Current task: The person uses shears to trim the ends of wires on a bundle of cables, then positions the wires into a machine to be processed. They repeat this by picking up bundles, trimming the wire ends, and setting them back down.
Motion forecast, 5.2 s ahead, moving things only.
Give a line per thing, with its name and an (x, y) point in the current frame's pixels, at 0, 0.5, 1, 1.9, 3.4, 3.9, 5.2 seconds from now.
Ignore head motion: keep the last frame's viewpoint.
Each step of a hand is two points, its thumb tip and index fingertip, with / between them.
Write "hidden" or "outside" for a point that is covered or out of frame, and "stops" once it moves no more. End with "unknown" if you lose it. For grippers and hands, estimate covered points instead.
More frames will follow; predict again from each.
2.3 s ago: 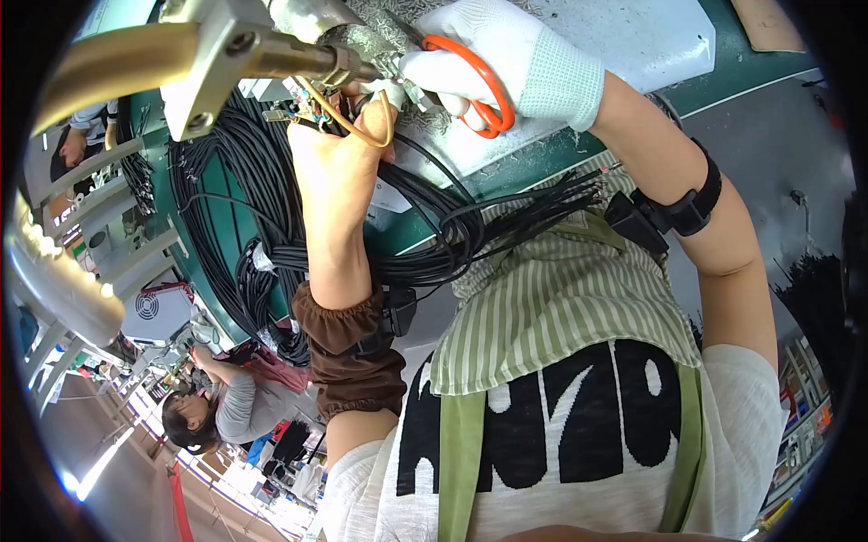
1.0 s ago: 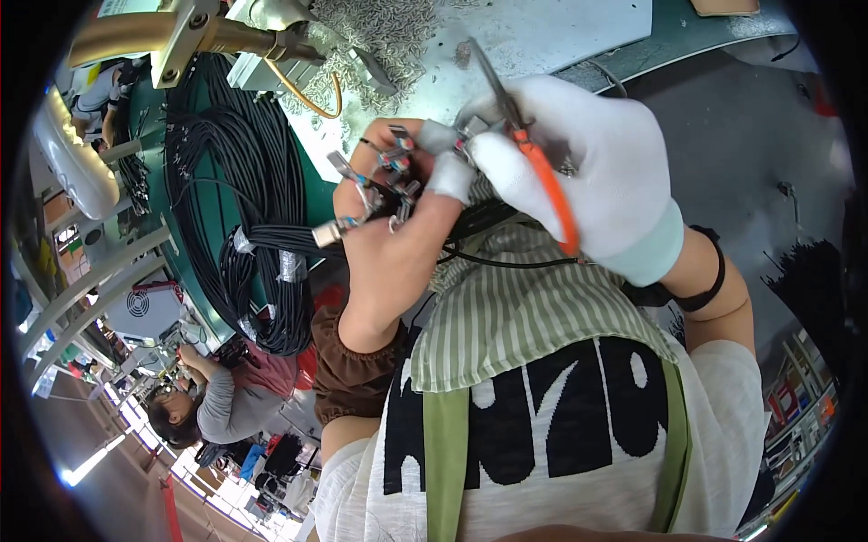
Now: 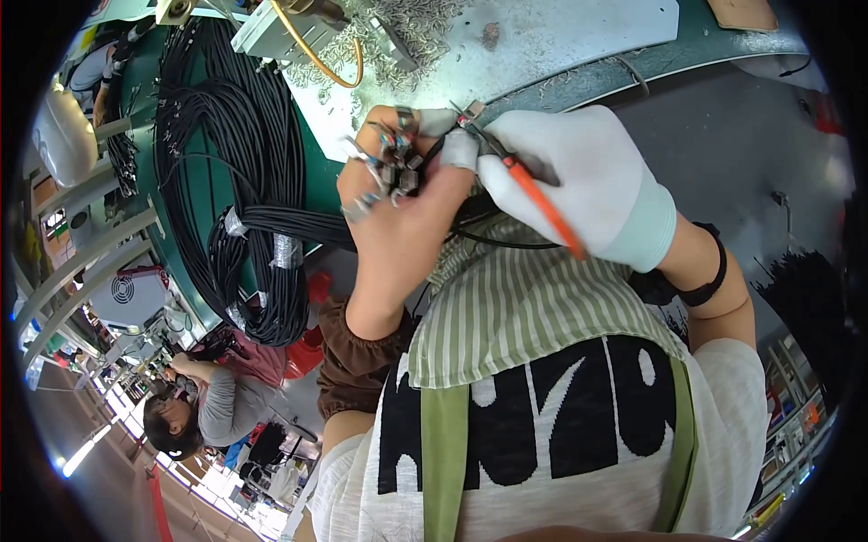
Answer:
orange-handled shears: (515, 168) (453, 34) (434, 7) (461, 3) (463, 170) (452, 168) (431, 0)
bundle of black cables: (400, 179) (398, 156) (385, 134) (380, 136) (352, 210) (337, 183) (375, 138)
left hand: (462, 141)/(442, 130) (363, 76)/(361, 73) (368, 45)/(352, 56) (341, 65)/(348, 71) (396, 160)/(361, 121) (387, 152)/(380, 117) (366, 36)/(353, 65)
right hand: (497, 170)/(506, 163) (418, 41)/(433, 32) (387, 22)/(419, 37) (425, 22)/(456, 35) (436, 159)/(439, 135) (444, 145)/(432, 117) (384, 24)/(417, 39)

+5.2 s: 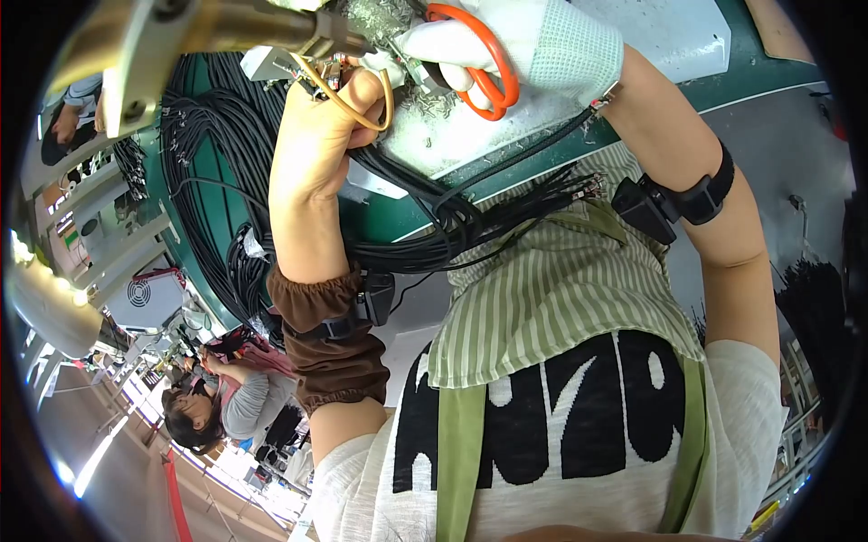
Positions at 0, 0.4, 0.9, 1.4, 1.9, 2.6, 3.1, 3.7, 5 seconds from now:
orange-handled shears: (458, 20) (457, 22) (530, 23) (542, 153) (537, 222) (530, 241) (540, 201) (458, 28) (567, 68)
bundle of black cables: (400, 176) (399, 176) (397, 178) (397, 250) (388, 247) (395, 252) (397, 201) (410, 170) (424, 233)
left hand: (383, 62)/(370, 92) (383, 67)/(368, 102) (334, 99)/(344, 94) (452, 218)/(436, 185) (457, 220)/(434, 195) (465, 209)/(432, 185) (461, 182)/(443, 157) (366, 65)/(356, 68) (366, 167)/(382, 153)
right hand: (404, 51)/(442, 64) (403, 42)/(444, 70) (496, 29)/(542, 47) (498, 189)/(506, 169) (512, 222)/(525, 196) (508, 239)/(508, 223) (500, 213)/(512, 209) (414, 52)/(450, 67) (550, 57)/(599, 63)

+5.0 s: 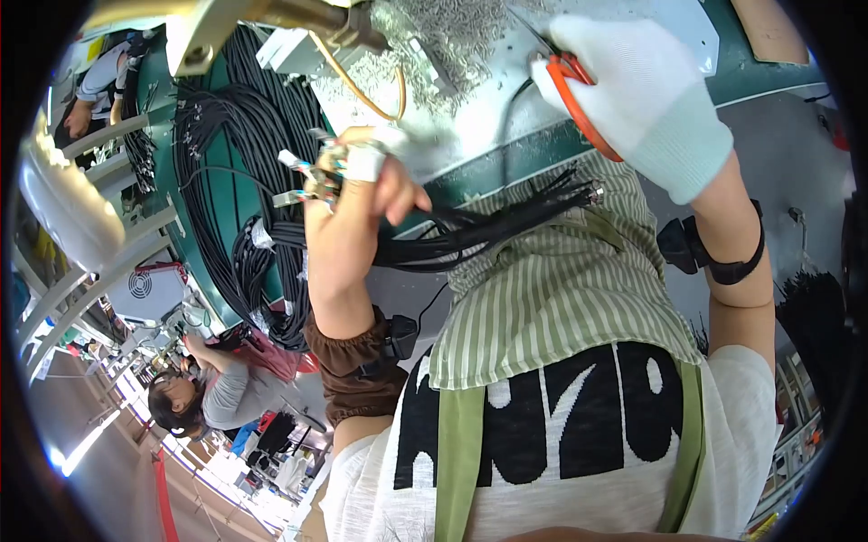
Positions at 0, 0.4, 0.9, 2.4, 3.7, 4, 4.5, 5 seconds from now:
orange-handled shears: (564, 73) (523, 140) (590, 210) (547, 197) (472, 27) (462, 30) (462, 33) (575, 51)
bundle of black cables: (427, 224) (393, 234) (445, 306) (427, 192) (416, 167) (407, 165) (407, 167) (415, 204)
left hand: (376, 158)/(391, 146) (437, 196)/(429, 168) (490, 279)/(517, 252) (490, 158)/(464, 139) (386, 60)/(380, 72) (393, 66)/(387, 75) (408, 73)/(389, 77) (375, 139)/(379, 133)
right hand: (549, 63)/(594, 68) (490, 165)/(493, 141) (537, 223)/(561, 250) (535, 176)/(550, 163) (428, 53)/(460, 65) (419, 52)/(444, 69) (423, 50)/(448, 75) (526, 48)/(563, 61)

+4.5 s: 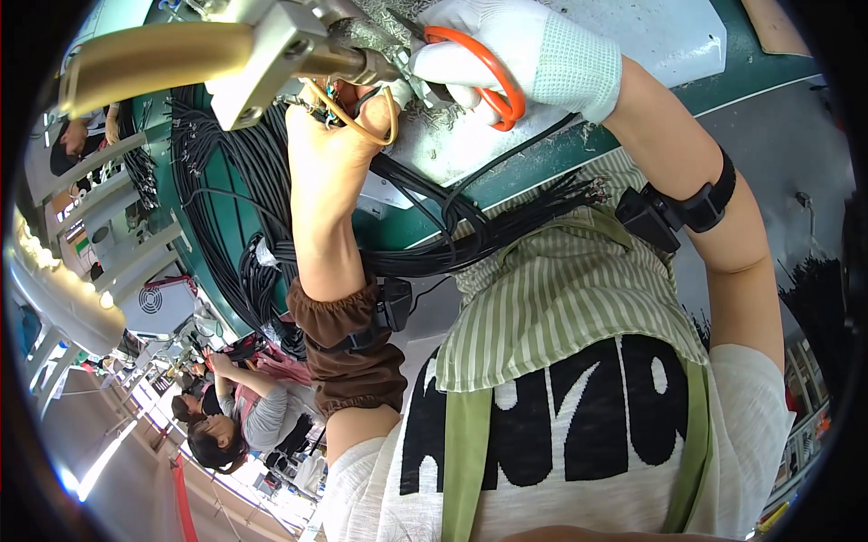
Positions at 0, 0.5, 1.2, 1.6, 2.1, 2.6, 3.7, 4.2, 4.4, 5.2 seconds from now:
orange-handled shears: (454, 41) (575, 55) (573, 194) (519, 252) (539, 244) (531, 221) (458, 33) (462, 35) (462, 36) (545, 133)
bundle of black cables: (407, 183) (416, 222) (431, 279) (394, 252) (448, 272) (413, 232) (414, 168) (418, 166) (418, 166) (459, 256)
left hand: (401, 87)/(382, 89) (371, 158)/(376, 150) (486, 263)/(479, 233) (451, 212)/(429, 195) (476, 218)/(453, 198) (469, 193)/(448, 176) (382, 81)/(370, 87) (402, 84)/(376, 87) (398, 87)/(378, 94) (431, 203)/(440, 174)
right hand: (413, 62)/(442, 86) (522, 55)/(563, 66) (520, 222)/(531, 232) (517, 212)/(526, 201) (522, 239)/(531, 219) (514, 220)/(539, 207) (414, 58)/(456, 75) (414, 58)/(446, 81) (414, 52)/(442, 83) (499, 121)/(539, 112)

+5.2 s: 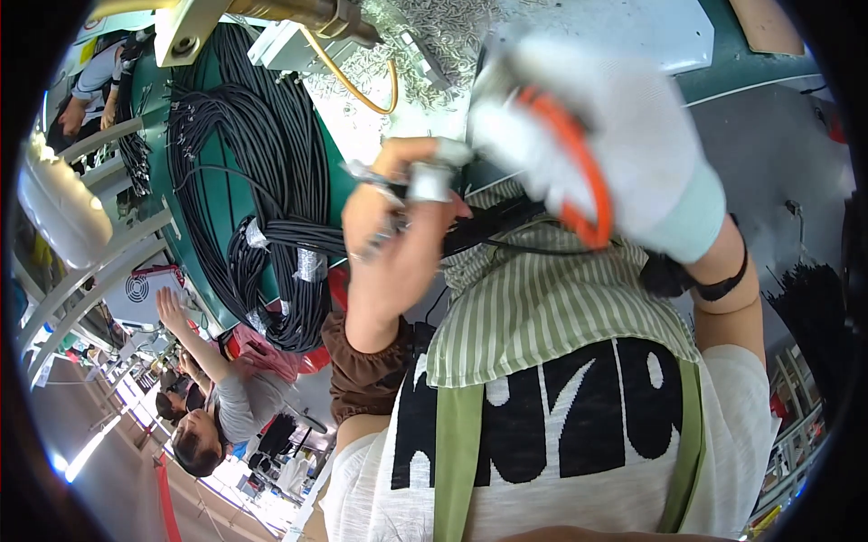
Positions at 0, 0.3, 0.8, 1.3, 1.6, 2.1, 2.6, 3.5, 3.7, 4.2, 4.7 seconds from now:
orange-handled shears: (542, 108) (559, 141) (532, 184) (518, 219) (525, 219) (522, 71) (467, 20) (471, 29) (571, 40) (513, 131) (529, 220)
bundle of black cables: (454, 233) (423, 246) (383, 228) (420, 242) (407, 224) (421, 179) (406, 150) (404, 155) (421, 228) (434, 245) (418, 253)
left hand: (427, 180)/(438, 151) (469, 202)/(474, 162) (443, 188)/(423, 169) (456, 185)/(430, 168) (462, 183)/(443, 166) (386, 99)/(392, 90) (394, 64)/(386, 76) (376, 87)/(373, 75) (382, 163)/(388, 136) (432, 181)/(418, 144) (452, 188)/(415, 161)
right hand: (499, 94)/(537, 91) (503, 157)/(524, 172) (506, 167)/(513, 145) (501, 232)/(511, 214) (513, 209)/(522, 194) (486, 102)/(500, 92) (419, 40)/(447, 60) (435, 47)/(476, 46) (529, 39)/(570, 42) (482, 156)/(486, 122) (506, 228)/(511, 203)

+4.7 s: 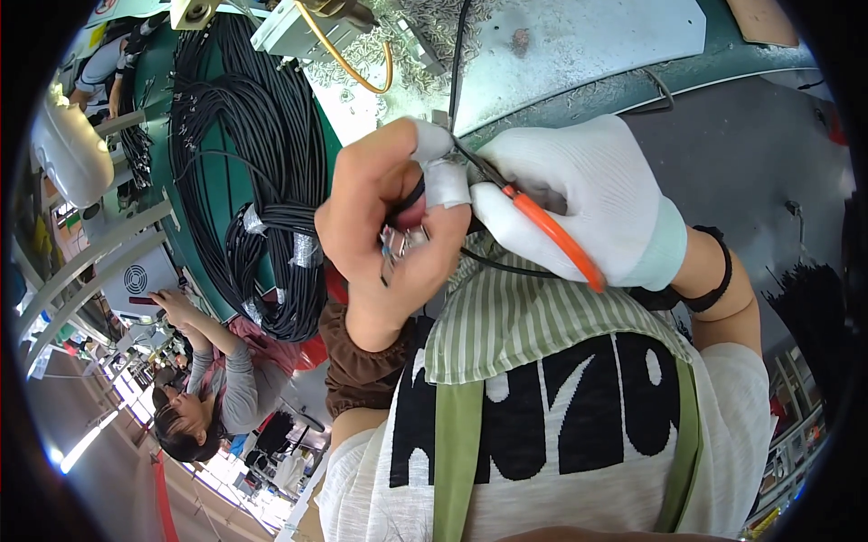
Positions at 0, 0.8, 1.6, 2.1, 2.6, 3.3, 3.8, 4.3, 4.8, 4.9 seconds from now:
orange-handled shears: (518, 198) (508, 196) (455, 8) (456, 11) (490, 14) (533, 127) (534, 136) (517, 196) (514, 171) (517, 161)
bundle of black cables: (407, 228) (390, 208) (407, 145) (403, 143) (403, 148) (459, 218) (439, 225) (426, 226) (439, 216) (436, 214)
left hand: (441, 165)/(405, 137) (440, 167)/(416, 145) (384, 45)/(374, 60) (388, 51)/(361, 87) (375, 65)/(378, 72) (446, 185)/(459, 131) (445, 169)/(430, 151) (448, 171)/(432, 148) (451, 143)/(440, 129) (440, 133)/(440, 119)
right hand: (495, 205)/(500, 181) (490, 192)/(499, 177) (414, 23)/(450, 35) (412, 27)/(442, 57) (463, 11)/(482, 5) (493, 137)/(514, 143) (502, 138)/(509, 125) (500, 196)/(504, 174) (499, 173)/(506, 160) (491, 164)/(496, 148)

